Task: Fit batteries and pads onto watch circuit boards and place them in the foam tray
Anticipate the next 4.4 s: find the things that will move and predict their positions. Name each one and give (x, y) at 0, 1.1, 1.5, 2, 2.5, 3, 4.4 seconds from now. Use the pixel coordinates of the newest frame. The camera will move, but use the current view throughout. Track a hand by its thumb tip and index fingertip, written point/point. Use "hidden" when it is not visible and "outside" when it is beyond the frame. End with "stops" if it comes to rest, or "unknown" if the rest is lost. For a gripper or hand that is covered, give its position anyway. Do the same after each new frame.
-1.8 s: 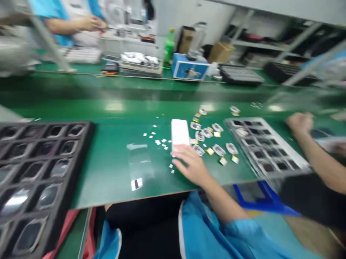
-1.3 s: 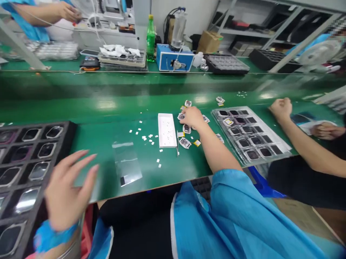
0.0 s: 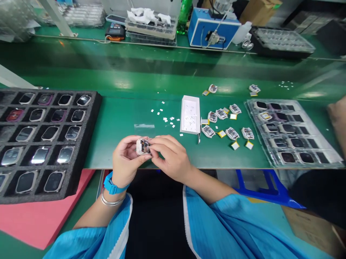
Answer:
watch circuit board with battery: (143, 147) (142, 146) (136, 147) (144, 154) (130, 146) (127, 148) (134, 152)
small black adhesive pad: (141, 156) (141, 156) (141, 156) (141, 156) (141, 156) (144, 156) (141, 149)
left hand: (152, 157)/(139, 139) (144, 150)/(142, 135) (138, 150)/(142, 136) (146, 155)/(152, 141) (137, 142)/(137, 139) (132, 143)/(133, 139) (145, 146)/(146, 143)
right hand: (156, 147)/(149, 151) (151, 146)/(150, 140) (158, 148)/(156, 144) (150, 140)/(147, 140) (143, 144)/(141, 142) (143, 152)/(143, 154) (144, 150)/(145, 152)

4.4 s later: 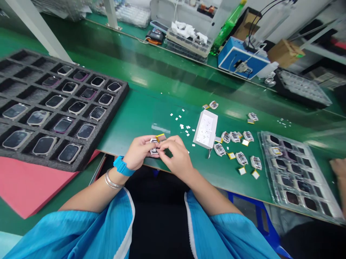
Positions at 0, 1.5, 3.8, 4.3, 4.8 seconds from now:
watch circuit board with battery: (155, 147) (133, 154) hidden (33, 91) (33, 91)
clear plastic backing film: (161, 129) (161, 129) (141, 125) (134, 123) (139, 119)
shallow white box: (206, 129) (206, 129) (206, 129) (206, 129) (219, 127)
left hand: (164, 144)/(163, 142) (132, 158)/(139, 148) (142, 150)/(148, 137) (143, 156)/(148, 138) (192, 154)/(201, 141)
right hand: (160, 148)/(161, 150) (134, 161)/(129, 149) (244, 57)/(236, 60) (171, 138)/(174, 124) (207, 131)/(208, 119)

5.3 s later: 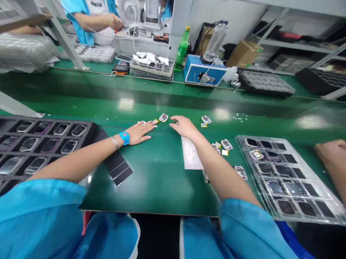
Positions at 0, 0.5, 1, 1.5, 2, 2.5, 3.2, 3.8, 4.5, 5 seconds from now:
watch circuit board with battery: (164, 118) (165, 114) (146, 115) (119, 164) (142, 208) (130, 203) (107, 186) (109, 199) (119, 202) (134, 194)
sheet of black adhesive pads: (114, 160) (114, 160) (114, 160) (129, 156) (141, 155) stops
small white paper scraps: (143, 123) (136, 112) (103, 122) stops
left hand: (150, 136)/(155, 126) (141, 108)/(142, 105) (112, 141)/(117, 137) (137, 149)/(136, 134) (130, 101)/(128, 100) (136, 180)/(151, 168) (116, 179)/(126, 160) (130, 193)/(125, 170) (134, 197)/(128, 174) (144, 194)/(133, 174)
right hand: (171, 126)/(170, 120) (164, 120)/(167, 115) (145, 117)/(148, 116) (133, 163)/(130, 150) (153, 209)/(144, 195) (146, 190)/(131, 174) unknown

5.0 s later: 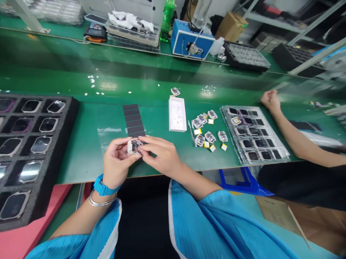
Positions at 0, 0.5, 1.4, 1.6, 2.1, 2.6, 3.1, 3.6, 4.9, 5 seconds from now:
watch circuit board with battery: (135, 147) (140, 143) (142, 146) (137, 145) (141, 148) (143, 152) (138, 143) (138, 144) (140, 149) (141, 149)
left hand: (143, 156)/(130, 140) (144, 149)/(136, 135) (144, 154)/(138, 138) (139, 148)/(137, 136) (140, 150)/(143, 139) (147, 148)/(146, 145) (139, 139)/(137, 137) (139, 138)/(138, 135) (145, 144)/(143, 142) (145, 145)/(144, 141)
right hand: (143, 148)/(138, 152) (172, 126)/(167, 126) (147, 145)/(142, 148) (141, 147)/(142, 139) (156, 148)/(156, 138) (145, 141)/(138, 138) (150, 146)/(147, 146) (150, 148)/(149, 150) (143, 146)/(144, 135) (143, 141)/(145, 137)

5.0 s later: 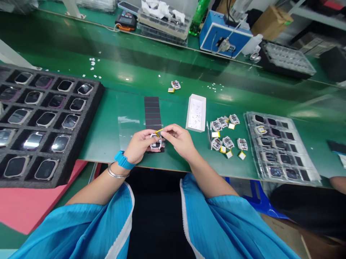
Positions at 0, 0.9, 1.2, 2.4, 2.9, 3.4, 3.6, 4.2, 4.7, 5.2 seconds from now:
watch circuit board with battery: (156, 141) (163, 144) (184, 157) outside hidden hidden hidden hidden hidden hidden
watch circuit board with battery: (176, 85) (176, 85) (176, 85) (176, 85) (164, 83) (153, 87) (136, 145) (166, 157) (159, 142) (159, 142)
left hand: (162, 138)/(160, 134) (166, 144)/(168, 135) (194, 163)/(189, 148) outside (16, 112)/(16, 105) (45, 151)/(52, 128) (132, 162)/(129, 130) (171, 173)/(167, 148) (164, 149)/(161, 130) (165, 152)/(162, 134)
right hand: (160, 134)/(162, 130) (168, 149)/(163, 151) (185, 163)/(186, 145) unknown

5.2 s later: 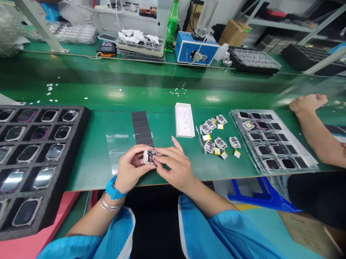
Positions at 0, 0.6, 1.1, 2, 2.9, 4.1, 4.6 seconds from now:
watch circuit board with battery: (150, 157) (150, 155) (151, 158) (156, 167) (145, 155) stops
left hand: (156, 167)/(150, 149) (151, 162)/(148, 145) (155, 167)/(151, 149) (153, 169)/(161, 153) (148, 152)/(148, 152) (151, 157)/(151, 151) (151, 156)/(153, 151)
right hand: (157, 160)/(153, 163) (188, 131)/(183, 130) (159, 158)/(155, 162) (160, 159)/(155, 152) (158, 161)/(156, 162) (149, 163)/(154, 163) (149, 162)/(153, 161)

